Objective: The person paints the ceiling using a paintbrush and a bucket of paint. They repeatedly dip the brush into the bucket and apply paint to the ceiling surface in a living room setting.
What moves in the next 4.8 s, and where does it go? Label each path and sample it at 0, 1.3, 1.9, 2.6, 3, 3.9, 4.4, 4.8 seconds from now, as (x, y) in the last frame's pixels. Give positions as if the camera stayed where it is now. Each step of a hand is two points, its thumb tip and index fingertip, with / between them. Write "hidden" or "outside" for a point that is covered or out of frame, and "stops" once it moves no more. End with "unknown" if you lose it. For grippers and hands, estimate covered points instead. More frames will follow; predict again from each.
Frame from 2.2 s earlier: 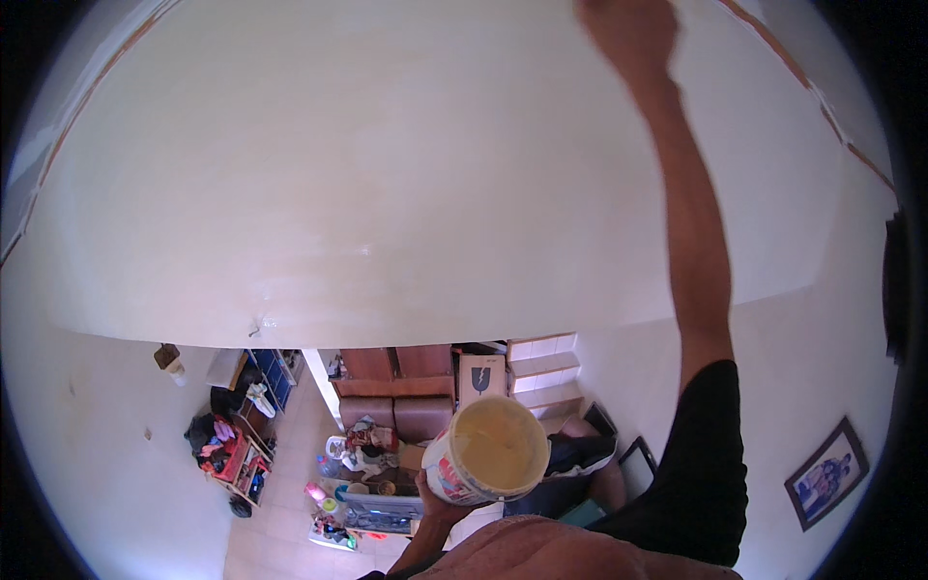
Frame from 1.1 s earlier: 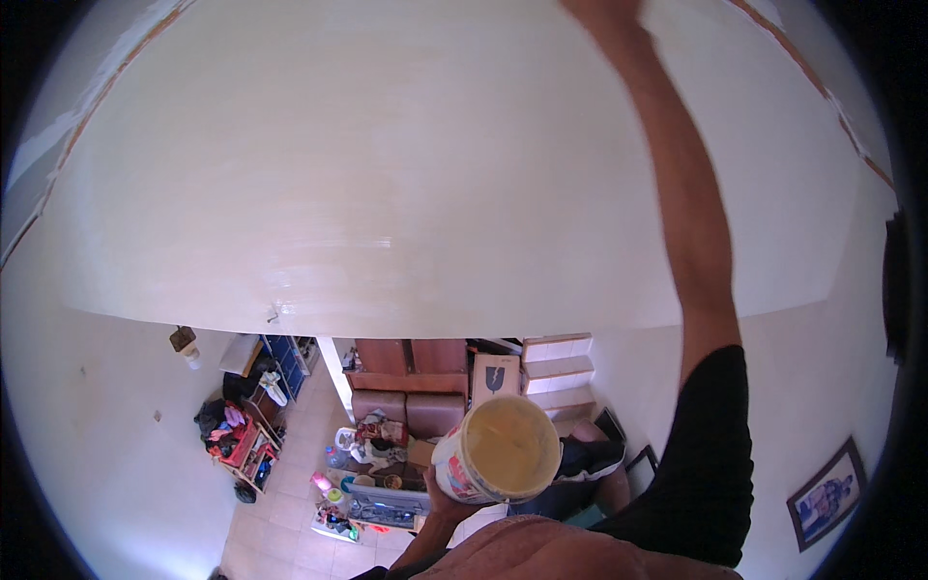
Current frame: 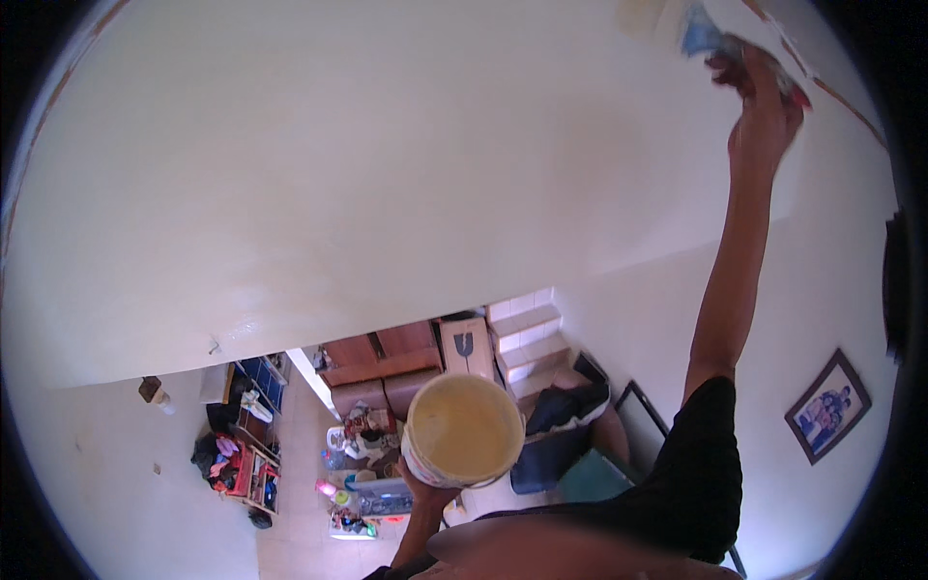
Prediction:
white paint bucket: (464, 432) (473, 436) (494, 458) (470, 432) (473, 420) (480, 412) (476, 422) (461, 423)
paintbrush with red-tipped handle: (713, 41) (495, 431) (473, 445) (499, 398) (494, 415) (492, 429) (499, 418) (356, 116)
left hand: (398, 459)/(434, 433) (390, 437)/(420, 422) (411, 447)/(439, 437) (399, 446)/(429, 430) (409, 444)/(447, 417) (412, 442)/(449, 416) (406, 450)/(438, 424) (400, 452)/(434, 423)
right hand: (736, 60)/(729, 45) (506, 442)/(506, 425) (477, 451)/(472, 443) (515, 386)/(509, 393) (495, 407)/(493, 410) (502, 430)/(497, 420) (523, 413)/(515, 397) (386, 120)/(376, 110)

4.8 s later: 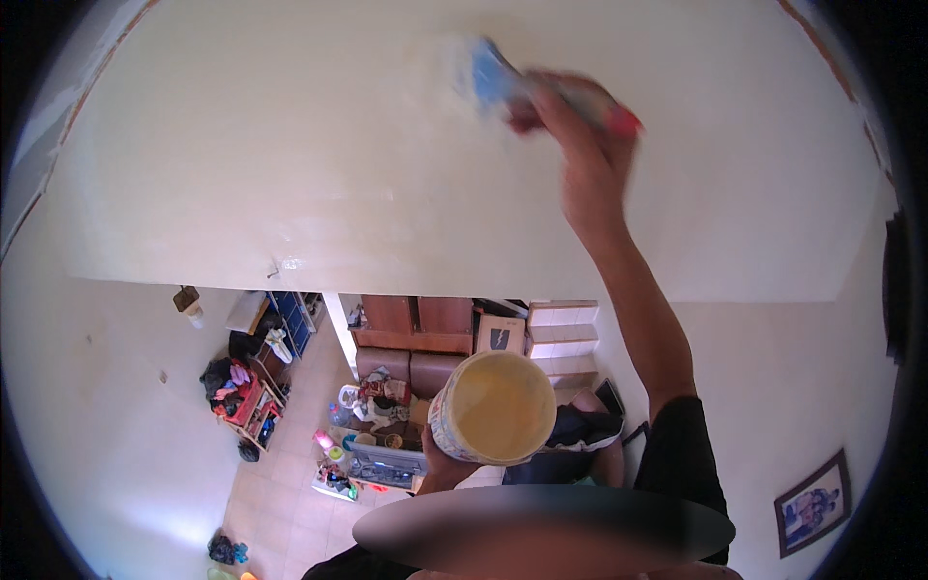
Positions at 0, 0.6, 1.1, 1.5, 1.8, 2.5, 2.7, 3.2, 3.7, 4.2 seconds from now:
white paint bucket: (494, 409) (485, 410) (483, 415) (478, 413) (486, 413) (474, 419) (480, 418) (493, 417) (507, 424) (498, 424)
paintbrush with red-tipped handle: (515, 84) (705, 39) outside outside (770, 80) (211, 21) outside (804, 181) (535, 423) (547, 427)
right hand: (545, 98)/(533, 86) (717, 43)/(712, 41) (399, 1)/(404, 2) outside (783, 62)/(783, 80) (236, 45)/(221, 41) outside (821, 195)/(818, 183) (549, 438)/(546, 422) (559, 439)/(564, 424)

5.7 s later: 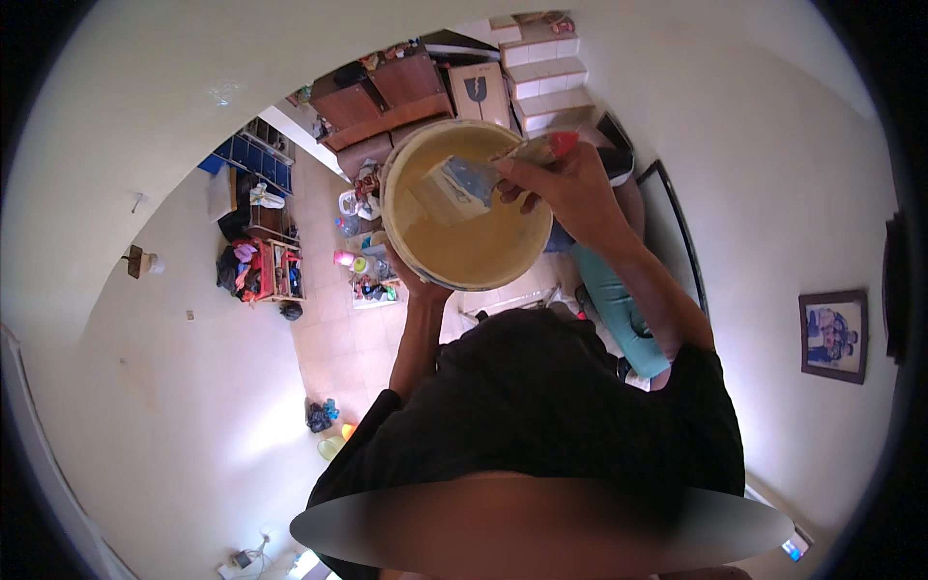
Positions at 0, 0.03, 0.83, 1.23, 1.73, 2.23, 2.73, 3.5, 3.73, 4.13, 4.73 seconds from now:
white paint bucket: (467, 204) (468, 202) (468, 179) (473, 178) (477, 192) (452, 184) (440, 187) (447, 196) (447, 200) (433, 205) (444, 211)
paintbrush with red-tipped handle: (486, 174) (487, 173) (479, 199) (501, 187) (505, 186) (491, 108) hidden hidden hidden hidden hidden
left hand: (391, 246)/(424, 218) (390, 248)/(424, 219) (393, 223)/(433, 181) (395, 225)/(440, 183) (393, 232)/(433, 193) (383, 233)/(426, 192) (373, 239)/(410, 191) (379, 242)/(416, 199) (372, 246)/(411, 197) (366, 248)/(403, 196) (373, 249)/(409, 207)
right hand: (503, 166)/(500, 173) (504, 164)/(502, 172) (500, 210)/(485, 186) (523, 185)/(514, 166) (535, 198)/(526, 172) (549, 137)/(545, 99) unknown

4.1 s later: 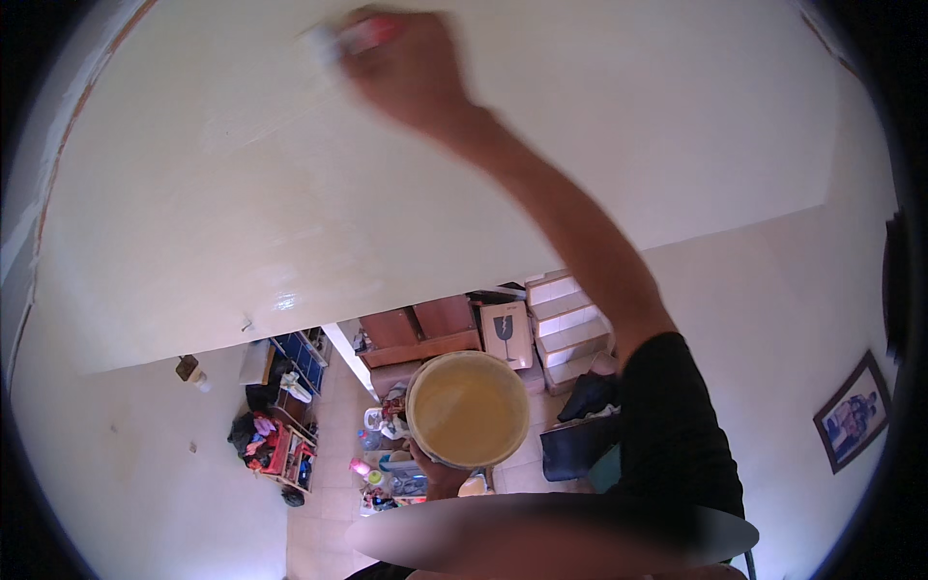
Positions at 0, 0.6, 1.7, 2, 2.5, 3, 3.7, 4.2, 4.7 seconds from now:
white paint bucket: (467, 410) (474, 418) (478, 421) (471, 423) (463, 418) (492, 405) (500, 398) (500, 424) (511, 439)
paintbrush with red-tipped handle: (345, 41) (433, 43) (645, 52) (230, 95) (501, 9) (617, 326) (521, 416) (500, 395) (480, 438)
left hand: (410, 434)/(444, 402) (412, 440)/(446, 412) (411, 443)/(451, 412) (407, 446)/(446, 417) (408, 436)/(450, 410) (411, 425)/(457, 400) (387, 436)/(430, 394) (412, 424)/(441, 408) (429, 436)/(458, 421)
right hand: (343, 58)/(352, 50) (416, 49)/(426, 27) (642, 41)/(657, 47) (241, 136)/(230, 148) outside (653, 328)/(649, 301) (537, 426)/(539, 408) (505, 412)/(499, 392) (490, 444)/(482, 433)

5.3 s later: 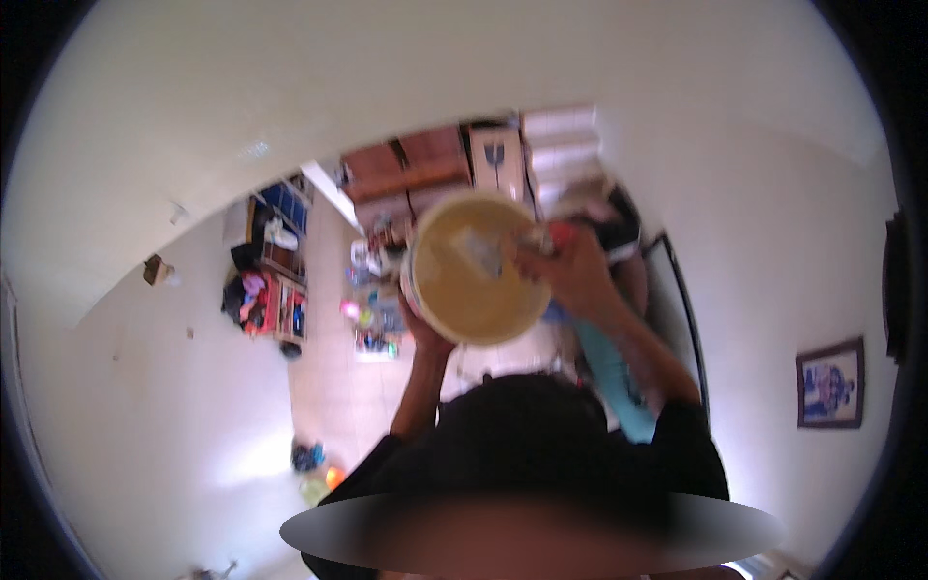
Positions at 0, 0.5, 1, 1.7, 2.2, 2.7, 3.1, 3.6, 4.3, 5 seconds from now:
white paint bucket: (477, 268) (477, 256) (481, 260) (486, 266) (462, 261) (456, 265) (461, 265) (446, 277) (451, 274) (438, 282)
paintbrush with red-tipped handle: (500, 249) (485, 263) (483, 273) (508, 256) (311, 77) hidden hidden (51, 148) hidden outside
left hand: (393, 298)/(429, 265) (402, 289)/(447, 255) unknown
right hand: (512, 251)/(515, 249) (492, 262)/(492, 253) (502, 275)/(492, 259) (534, 285)/(524, 255) (384, 92)/(344, 60) unknown

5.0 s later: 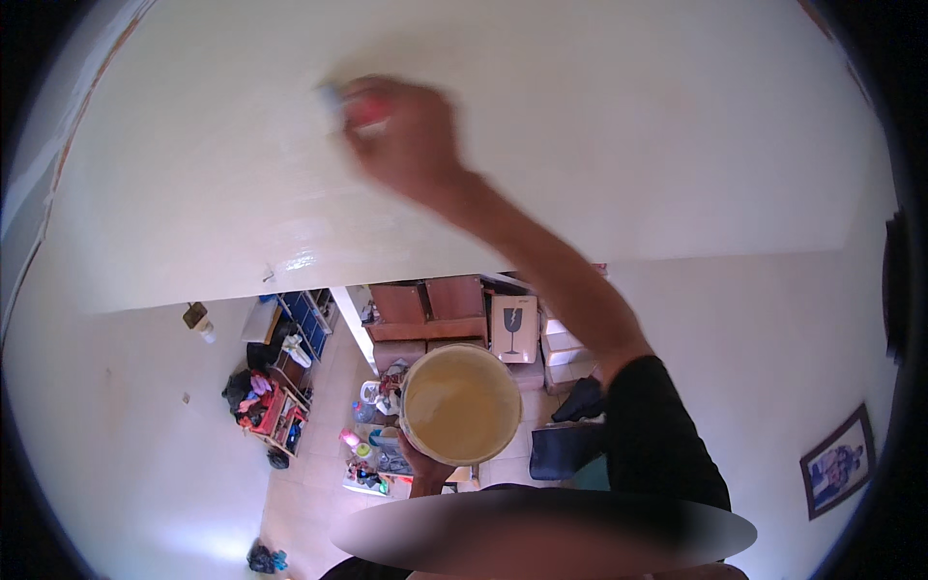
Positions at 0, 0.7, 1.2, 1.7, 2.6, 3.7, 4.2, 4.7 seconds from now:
white paint bucket: (461, 405) (462, 414) (454, 408) (478, 397) (496, 412) (500, 427) (489, 395) (500, 396)
paintbrush with red-tipped handle: (345, 101) (406, 106) (517, 96) (654, 293) (521, 411) (502, 398) (508, 382) (522, 387)
left hand: (400, 430)/(436, 402) (403, 433)/(433, 404) (418, 410)/(451, 386) (417, 407)/(451, 390) (400, 413)/(432, 393) (422, 418)/(453, 406) (421, 409)/(456, 385) (430, 412)/(469, 391)
right hand: (350, 121)/(348, 104) (394, 166)/(391, 146) (526, 108)/(529, 95) (687, 311)/(686, 288) (541, 431)/(544, 411) (516, 405)/(508, 388) (523, 382)/(523, 386) (538, 363)/(532, 373)

